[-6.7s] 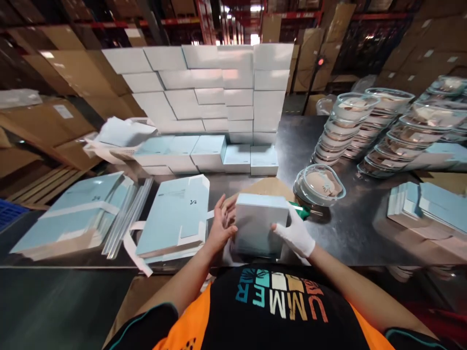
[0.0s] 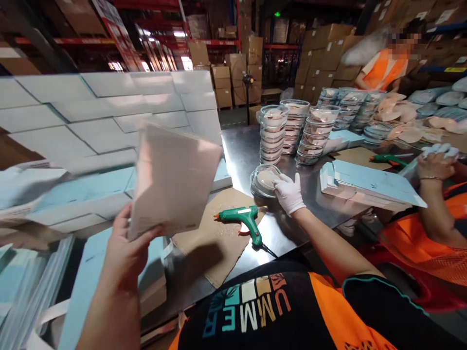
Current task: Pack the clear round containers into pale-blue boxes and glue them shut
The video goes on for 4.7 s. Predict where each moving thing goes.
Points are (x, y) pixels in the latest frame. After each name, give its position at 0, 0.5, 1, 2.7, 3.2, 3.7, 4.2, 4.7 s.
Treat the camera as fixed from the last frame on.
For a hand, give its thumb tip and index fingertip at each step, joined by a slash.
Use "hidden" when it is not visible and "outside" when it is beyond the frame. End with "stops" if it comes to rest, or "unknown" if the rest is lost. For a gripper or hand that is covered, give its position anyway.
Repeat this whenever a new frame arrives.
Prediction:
pale-blue box: (175, 183) (202, 244) (230, 240) hidden (217, 242) (217, 238) (217, 234) (216, 238)
green glue gun: (242, 218) hidden hidden (244, 205) (247, 207) (250, 210) (253, 213) (257, 207)
clear round container: (267, 180) (245, 208) (235, 226) hidden hidden hidden hidden hidden
left hand: (170, 228)/(144, 205) (196, 249)/(177, 228) (221, 260)/(209, 235) unknown
right hand: (276, 188)/(272, 187) (269, 190)/(268, 188) (238, 200)/(238, 206) (253, 221)/(250, 208) unknown

